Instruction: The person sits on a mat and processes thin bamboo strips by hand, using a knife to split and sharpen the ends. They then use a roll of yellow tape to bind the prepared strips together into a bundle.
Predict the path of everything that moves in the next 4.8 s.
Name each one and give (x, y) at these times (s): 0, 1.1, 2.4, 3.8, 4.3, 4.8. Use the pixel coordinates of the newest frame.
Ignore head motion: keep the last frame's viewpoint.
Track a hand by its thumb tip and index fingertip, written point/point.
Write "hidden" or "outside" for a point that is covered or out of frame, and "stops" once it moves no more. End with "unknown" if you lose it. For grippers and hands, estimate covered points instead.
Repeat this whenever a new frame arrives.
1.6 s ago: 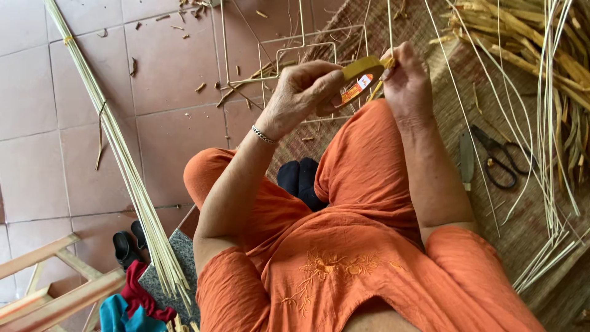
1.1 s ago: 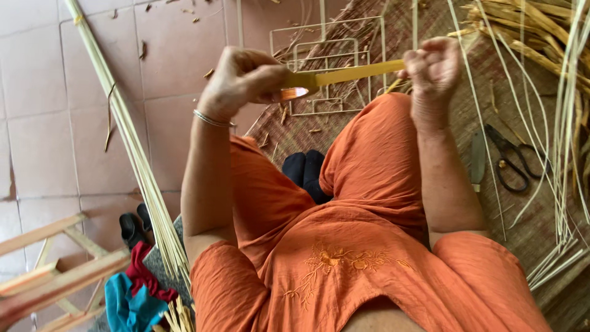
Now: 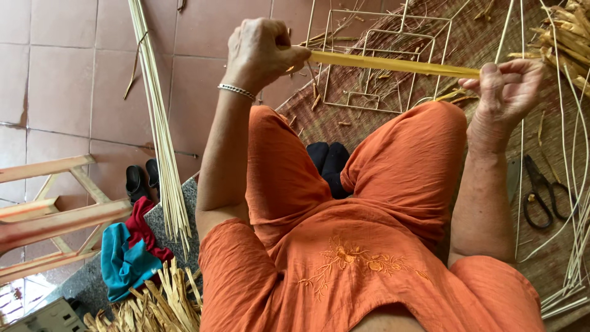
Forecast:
roll of yellow tape: (281, 61) (264, 68) hidden outside outside (266, 52)
left hand: (304, 47)/(286, 48) (321, 57)/(320, 54) (302, 1)/(293, 8) outside outside (327, 34)/(319, 42)
right hand: (487, 67)/(504, 68) (426, 58)/(425, 68) (469, 23)/(468, 26) (431, 51)/(431, 55) (423, 80)/(423, 81) (475, 44)/(473, 40)

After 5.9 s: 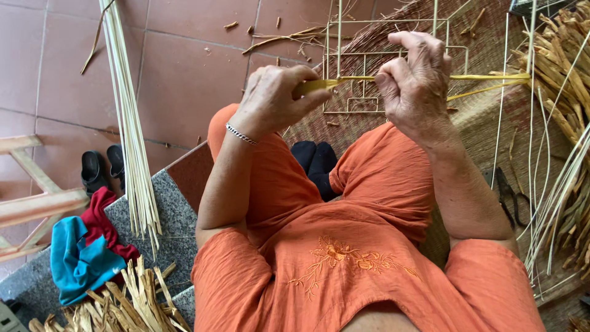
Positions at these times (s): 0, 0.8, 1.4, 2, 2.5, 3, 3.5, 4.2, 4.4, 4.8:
roll of yellow tape: (307, 90) (311, 93) (346, 63) (505, 78) (405, 89) (311, 78) (270, 71) (247, 50) (241, 43) (237, 45)
white wire basket frame: (396, 65) (396, 65) (398, 61) (376, 50) (365, 53) (369, 70) (393, 74) (379, 73) (376, 72) (374, 68)
left hand: (328, 94)/(318, 80) (332, 81)/(316, 77) (338, 82)/(338, 67) (483, 64)/(481, 73) (418, 80)/(411, 88) (316, 61)/(314, 69) (286, 63)/(274, 62) (288, 58)/(274, 48) (282, 58)/(283, 57) (284, 62)/(275, 60)
right hand: (376, 72)/(387, 81) (360, 73)/(372, 66) (422, 30)/(420, 40) (528, 69)/(523, 80) (478, 92)/(475, 102) (476, 105)/(474, 110) (483, 115)/(483, 119) (482, 111)/(490, 108) (480, 107)/(479, 99) (401, 83)/(406, 92)

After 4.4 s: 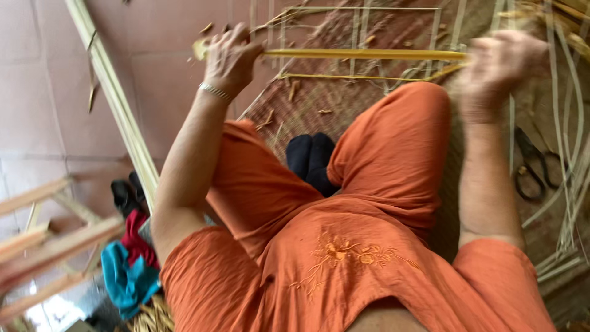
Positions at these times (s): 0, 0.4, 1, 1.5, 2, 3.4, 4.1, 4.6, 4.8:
roll of yellow tape: (214, 48) (211, 50) (248, 59) hidden hidden hidden hidden (301, 92) (296, 96)
white wire basket frame: (364, 41) (362, 39) (367, 26) (390, 22) (383, 27) (373, 46) (379, 44) (392, 46) (390, 46)
left hand: (259, 52)/(259, 51) (261, 56)/(252, 56) (272, 77)/(271, 74) (307, 96)/(303, 95) (312, 94)/(307, 94) (318, 90)/(313, 90) (321, 88)/(319, 86) (316, 91)/(305, 67) (305, 102)/(296, 82)
right hand: (484, 55)/(480, 46) (387, 49)/(395, 57) (502, 7)/(504, 21) outside/(509, 1) (443, 24)/(441, 17) (357, 65)/(361, 64) (411, 43)/(408, 42) (329, 77)/(332, 76) (327, 78)/(333, 79)

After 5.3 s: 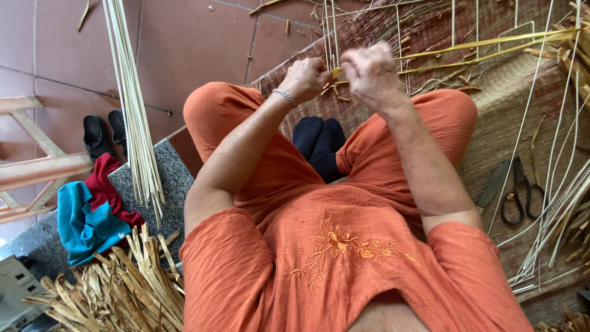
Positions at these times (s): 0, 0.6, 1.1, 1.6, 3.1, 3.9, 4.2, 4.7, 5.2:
roll of yellow tape: (324, 77) (403, 6) (495, 51) (349, 44) (315, 39) (320, 72) (321, 68) (326, 66) (337, 58)
white wire basket frame: (433, 37) (477, 7) (527, 14) (527, 14) (544, 7) (567, 9) (541, 7) (573, 0) outside
left hand: (331, 72)/(324, 79) (368, 23)/(374, 19) (468, 42)/(479, 38) (358, 23)/(356, 23) (358, 67)/(357, 63) (389, 86)/(380, 79) (387, 82)/(373, 79) (391, 74)/(382, 73) (377, 73)/(368, 72)
right hand: (344, 64)/(346, 67) outside (535, 35)/(528, 48) (521, 42)/(537, 43) (519, 43)/(510, 43) (480, 44)/(471, 43) (468, 46)/(449, 48) (432, 54)/(428, 40) (413, 39)/(396, 43)

